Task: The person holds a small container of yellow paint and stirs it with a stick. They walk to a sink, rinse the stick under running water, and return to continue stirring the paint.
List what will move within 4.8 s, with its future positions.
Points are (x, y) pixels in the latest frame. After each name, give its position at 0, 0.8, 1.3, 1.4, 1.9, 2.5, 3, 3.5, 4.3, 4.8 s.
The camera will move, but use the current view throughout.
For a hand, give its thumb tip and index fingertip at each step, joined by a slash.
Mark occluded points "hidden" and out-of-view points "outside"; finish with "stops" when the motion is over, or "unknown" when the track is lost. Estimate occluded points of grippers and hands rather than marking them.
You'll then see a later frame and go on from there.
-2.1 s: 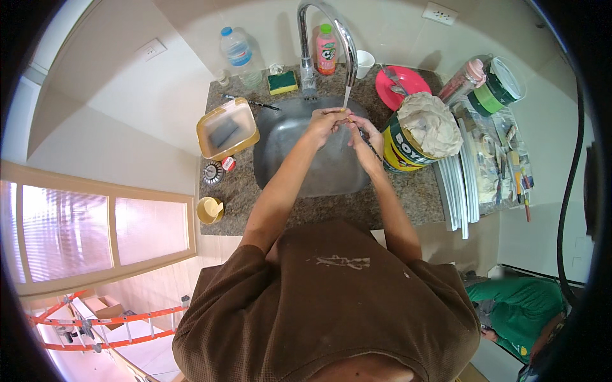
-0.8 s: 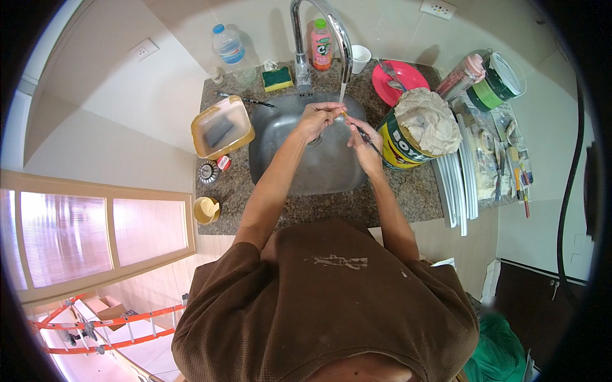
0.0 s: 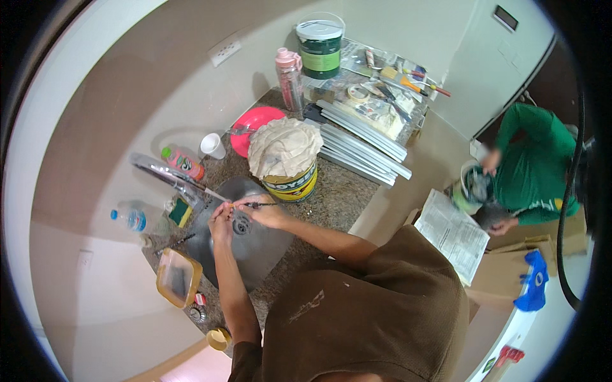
left hand: (226, 204)/(227, 201) (226, 204)/(228, 201) (232, 203)/(232, 198) (234, 202)/(233, 196) (235, 202)/(234, 195) (203, 194)/(196, 195) (195, 187)/(195, 194) (240, 209)/(242, 207) (233, 214)/(236, 211) (227, 218)/(231, 214)
right hand: (240, 207)/(236, 205) (240, 207)/(235, 204) (245, 206)/(241, 202) (247, 203)/(242, 200) (249, 199)/(245, 196) (249, 199)/(246, 195) (252, 196)/(252, 194) (255, 205)/(253, 206) (252, 210)/(248, 209) (251, 212)/(246, 211)

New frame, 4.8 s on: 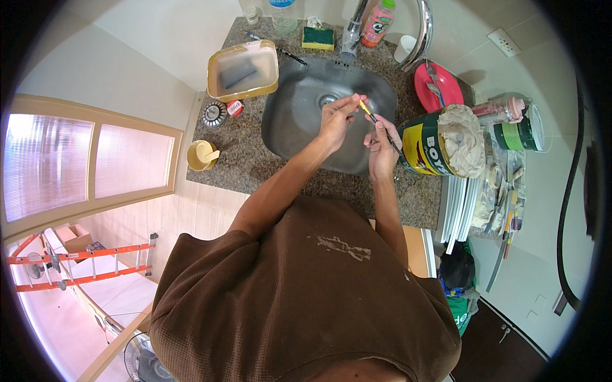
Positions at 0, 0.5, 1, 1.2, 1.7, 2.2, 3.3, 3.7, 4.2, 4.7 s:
small black-handled paintbrush: (379, 127) (379, 128) (378, 129) (377, 128) (377, 129) (382, 131) (396, 130) (400, 124) (402, 117) (399, 115)
left hand: (358, 97)/(364, 99) (358, 101)/(360, 100) (356, 99)/(357, 103) (353, 97)/(354, 103) (344, 91)/(353, 98) (359, 106)/(361, 103) (362, 40)/(358, 39) (363, 43)/(358, 40) (370, 75)/(369, 70) (381, 89)/(381, 88)
right hand: (381, 122)/(375, 114) (380, 125)/(375, 117) (380, 125)/(374, 117) (378, 124)/(372, 116) (382, 127)/(376, 120) (386, 128)/(379, 121) (398, 126)/(394, 119) (402, 119)/(398, 113) (404, 114)/(400, 107) (401, 111)/(397, 105)

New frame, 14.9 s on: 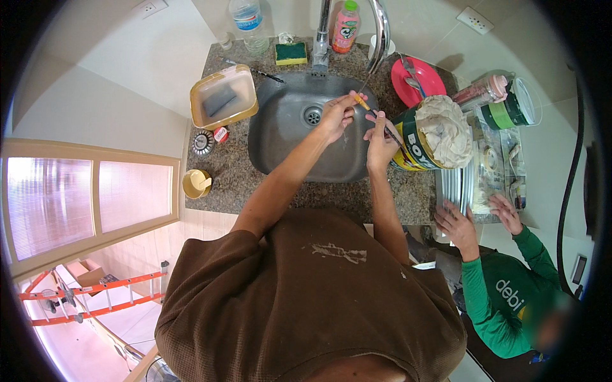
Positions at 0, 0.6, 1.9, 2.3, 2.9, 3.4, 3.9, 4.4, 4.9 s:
small black-handled paintbrush: (378, 118) (378, 119) (381, 119) (379, 118) (382, 116) (382, 116) (380, 121) (380, 118) (371, 132)
left hand: (353, 91)/(361, 97) (353, 89)/(362, 99) (358, 90)/(362, 96) (357, 92)/(364, 91) (356, 89)/(360, 93) (358, 93)/(362, 95) (354, 90)/(358, 94) (337, 49)/(329, 45) (343, 107)/(341, 108)
right hand: (380, 112)/(372, 114) (381, 112)/(372, 112) (381, 110)/(373, 111) (382, 111)/(374, 110) (385, 110)/(376, 108) (386, 111)/(377, 109) (381, 112)/(372, 111) (381, 112)/(375, 110) (364, 130)/(364, 124)

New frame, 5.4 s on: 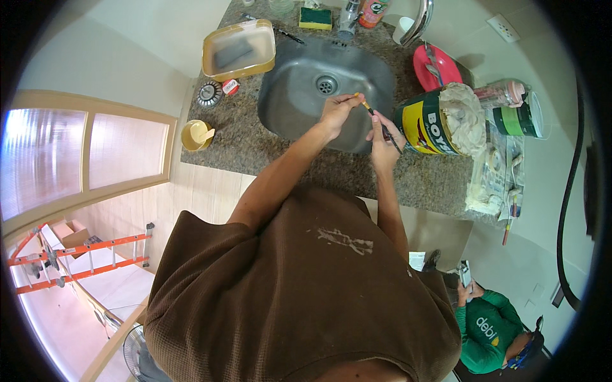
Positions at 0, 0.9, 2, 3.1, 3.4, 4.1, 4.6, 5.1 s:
small black-handled paintbrush: (380, 122) (384, 137) (467, 170) (476, 187) (485, 187) (457, 193) (371, 152) (344, 158)
left hand: (361, 96)/(363, 99) (340, 99)/(337, 86) (436, 147)/(447, 129) (443, 141)/(450, 134) (443, 141)/(450, 135) (332, 154)/(343, 146) (223, 152)/(184, 150) (213, 146)/(167, 138)
right hand: (375, 116)/(374, 110) (379, 134)/(378, 129) (464, 173)/(469, 163) (476, 182)/(477, 174) (492, 179)/(485, 177) (466, 202)/(461, 195) (372, 154)/(367, 146) (339, 157)/(337, 151)

